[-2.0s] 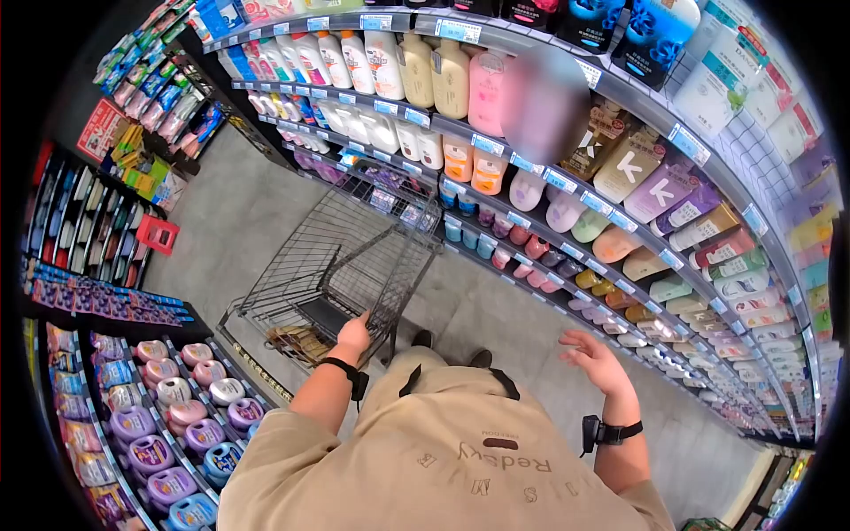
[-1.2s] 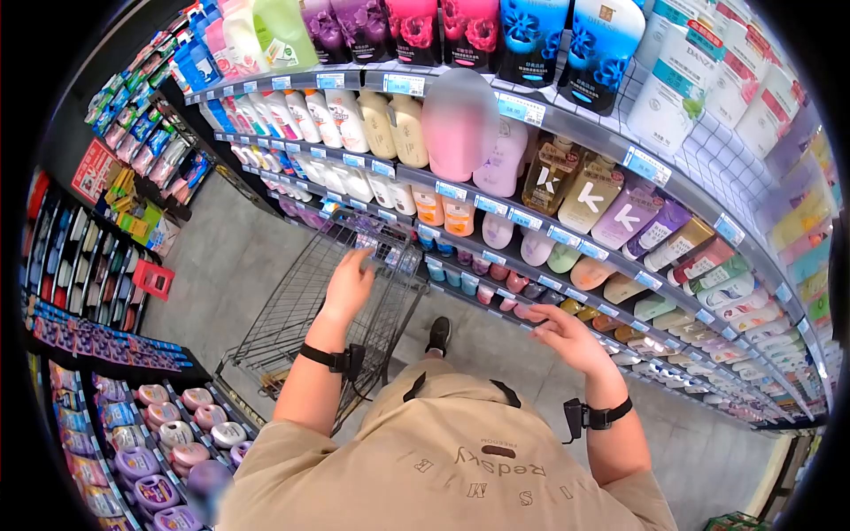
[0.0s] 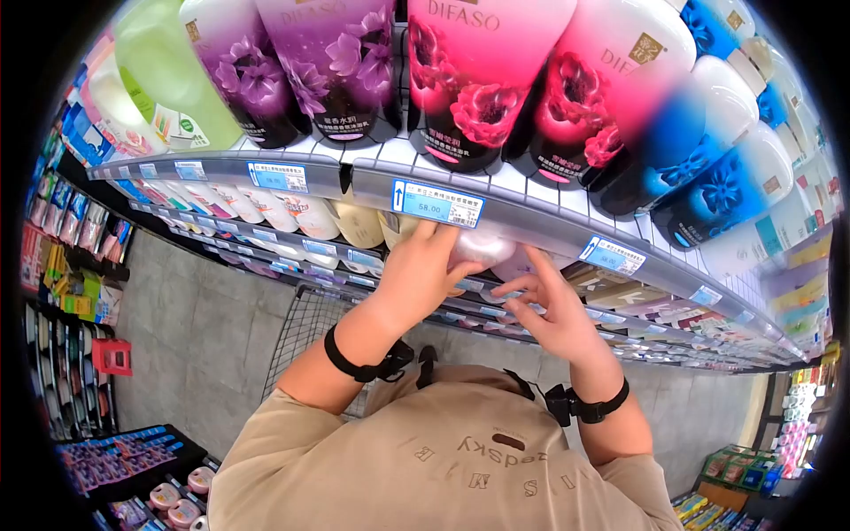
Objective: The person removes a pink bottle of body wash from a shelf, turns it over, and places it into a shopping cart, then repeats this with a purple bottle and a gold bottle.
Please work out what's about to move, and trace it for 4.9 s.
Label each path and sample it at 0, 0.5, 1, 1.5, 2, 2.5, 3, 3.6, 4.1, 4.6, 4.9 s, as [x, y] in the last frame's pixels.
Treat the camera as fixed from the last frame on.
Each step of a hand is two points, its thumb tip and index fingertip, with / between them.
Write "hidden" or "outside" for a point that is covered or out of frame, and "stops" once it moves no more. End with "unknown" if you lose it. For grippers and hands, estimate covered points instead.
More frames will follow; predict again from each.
pink pump bottle of body wash: [481, 247] [478, 288] [516, 371] [488, 453] [431, 524] outside [370, 523] [354, 454] [365, 434] stops
left hand: [474, 266]/[460, 220] [469, 305]/[467, 254] [534, 403]/[521, 370] [526, 494]/[493, 485] outside outside outside [333, 481]/[337, 486] [362, 443]/[363, 455] [360, 446]/[363, 455] [332, 465]/[335, 465]
right hand: [512, 303]/[517, 242] [509, 316]/[499, 262] [532, 383]/[511, 347] [532, 455]/[507, 437] [489, 509]/[457, 497] [404, 525]/[391, 515] [363, 501]/[366, 500] [345, 432]/[351, 431] [363, 440]/[368, 435] [358, 438]/[364, 433] [346, 424]/[349, 415]

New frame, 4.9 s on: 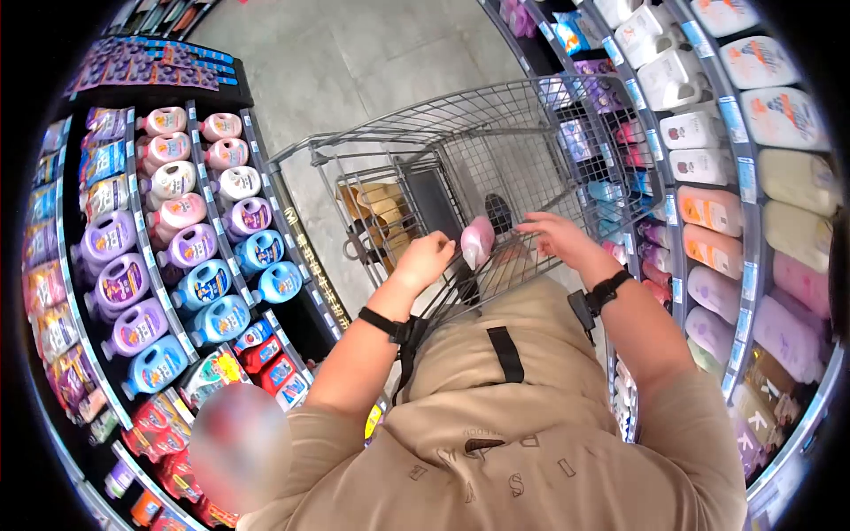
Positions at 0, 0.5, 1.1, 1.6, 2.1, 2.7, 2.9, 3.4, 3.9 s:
lavender rounded pump bottle: [789, 339] [789, 339] [789, 339] [789, 339] [780, 347] [776, 374] [762, 379] [611, 389] [415, 422]
left hand: [454, 240]/[447, 241] [408, 295]/[410, 288] [593, 293]/[589, 278] [774, 359]/[794, 339] [790, 356]/[800, 328] [772, 386]/[793, 379] [764, 405]/[791, 388] [616, 474]/[649, 444] [284, 487]/[347, 423]
right hand: [528, 223]/[524, 214] [616, 339]/[609, 324] [692, 393]/[695, 373] [755, 405]/[777, 380] [761, 409]/[786, 378] [747, 423]/[778, 391] [739, 415]/[767, 379] [603, 403]/[614, 355] [492, 430]/[478, 391]

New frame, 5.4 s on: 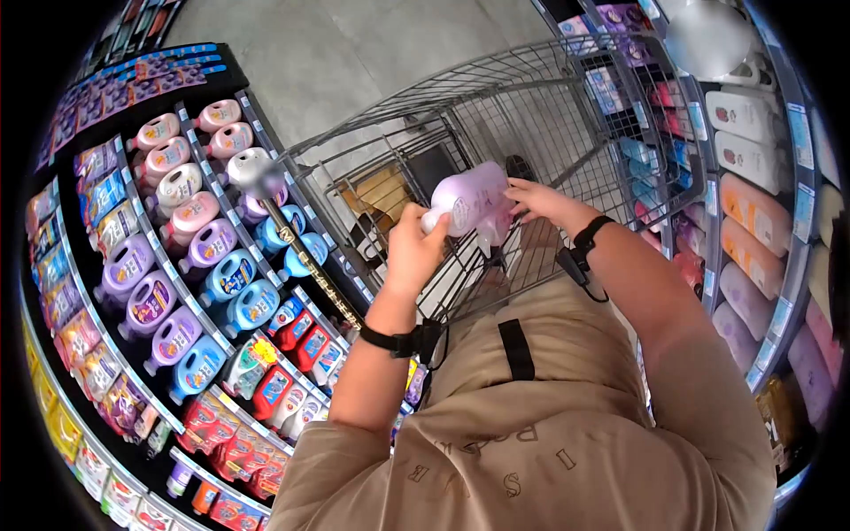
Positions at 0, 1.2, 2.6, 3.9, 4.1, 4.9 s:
dark amber gold K bottle: [781, 418] [781, 418] [781, 418] [781, 418] [781, 418] [739, 460]
left hand: [447, 213]/[434, 220] [460, 207]/[452, 202] [595, 402]/[599, 388] [767, 452]/[788, 439] [775, 437]/[783, 423] [731, 471]/[749, 482]
right hand: [504, 184]/[507, 178] [542, 217]/[539, 195] [635, 440]/[643, 425] [718, 491]/[750, 483] [729, 488]/[762, 478] [717, 487]/[749, 483]

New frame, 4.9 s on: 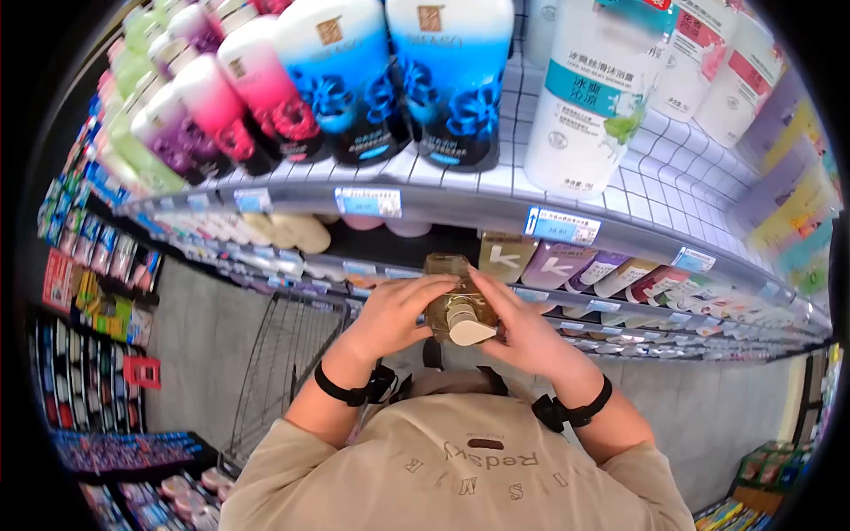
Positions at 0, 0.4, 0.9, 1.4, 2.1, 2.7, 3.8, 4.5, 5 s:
dark amber gold K bottle: [458, 303] [439, 406] [343, 463] [285, 491] [275, 457] [282, 408] [293, 414] stops
left hand: [440, 323]/[452, 280] [440, 442]/[423, 394] [276, 486]/[273, 444] [247, 512]/[255, 516] [245, 472]/[257, 482] [268, 412]/[272, 421] [261, 439]/[263, 436] [272, 473]/[275, 468] [313, 418]/[317, 412]
right hand: [485, 338]/[473, 270] [458, 414]/[440, 378] [388, 472]/[377, 447] [278, 469]/[287, 466] [267, 425]/[283, 435] [289, 405]/[290, 403] [299, 401]/[308, 395] [391, 418]/[389, 413] [469, 412]/[464, 399]

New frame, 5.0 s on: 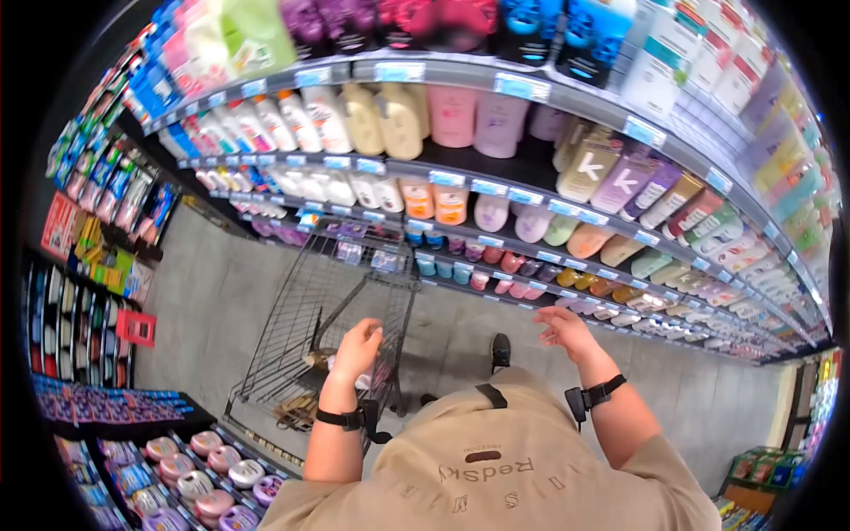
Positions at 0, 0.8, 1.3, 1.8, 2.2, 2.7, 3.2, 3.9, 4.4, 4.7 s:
pale champagne gold K bottle: [588, 166] [588, 166] [591, 164] [589, 207] [494, 275] [345, 410] [334, 399] [315, 342] [306, 342] [306, 343]
left hand: [379, 327]/[381, 322] [589, 167]/[575, 128] [599, 165]/[586, 140] [589, 213]/[591, 171] [499, 291]/[475, 242] [276, 426]/[284, 415] [285, 422]/[300, 431] [293, 344]/[294, 353] [295, 343]/[302, 351] [294, 341]/[305, 348]
right hand: [547, 316]/[539, 308] [627, 216]/[619, 177] [631, 212]/[624, 168] [602, 224]/[597, 180] [504, 297]/[487, 266] [388, 388]/[375, 374] [338, 359]/[352, 373] [324, 325]/[333, 324] [312, 341]/[316, 340] [309, 339]/[313, 336]

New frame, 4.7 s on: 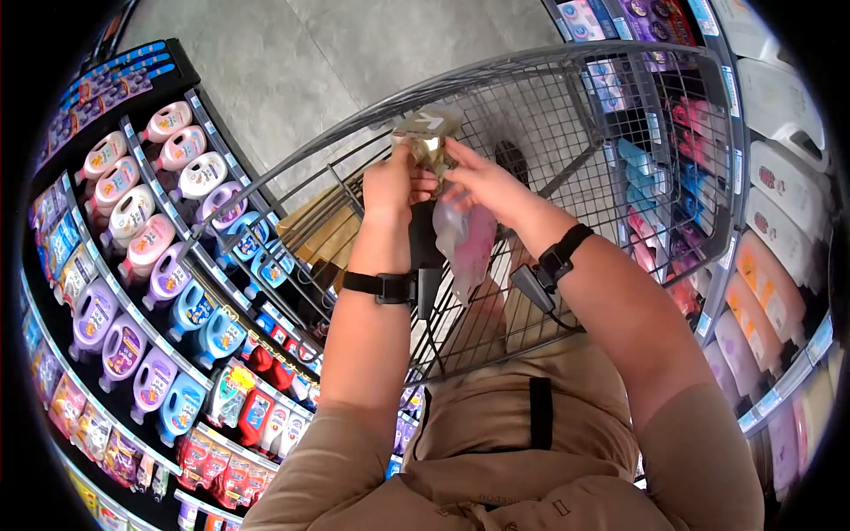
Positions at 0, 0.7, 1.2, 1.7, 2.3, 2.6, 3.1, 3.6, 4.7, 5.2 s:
pale champagne gold K bottle: [424, 138] [388, 146] stops
purple rectangular K bottle: [714, 491] [714, 491] [714, 491] [714, 491] [714, 491] [714, 491] [711, 491] [692, 505] outside [441, 518]
left hand: [407, 135]/[419, 157] [372, 153]/[397, 169] [341, 340]/[358, 327] [374, 385]/[387, 376] [678, 459]/[679, 449] [698, 499]/[710, 495] [708, 498]/[731, 489] [690, 506]/[704, 512] outside outside/[354, 523]
right hand: [446, 170]/[448, 141] [502, 206]/[496, 178] [612, 350]/[607, 308] [621, 435]/[623, 416] [658, 477]/[670, 466] [675, 510]/[695, 507] [682, 509]/[704, 505] [676, 512]/[699, 510] [530, 528]/[529, 503] outside/[488, 505]

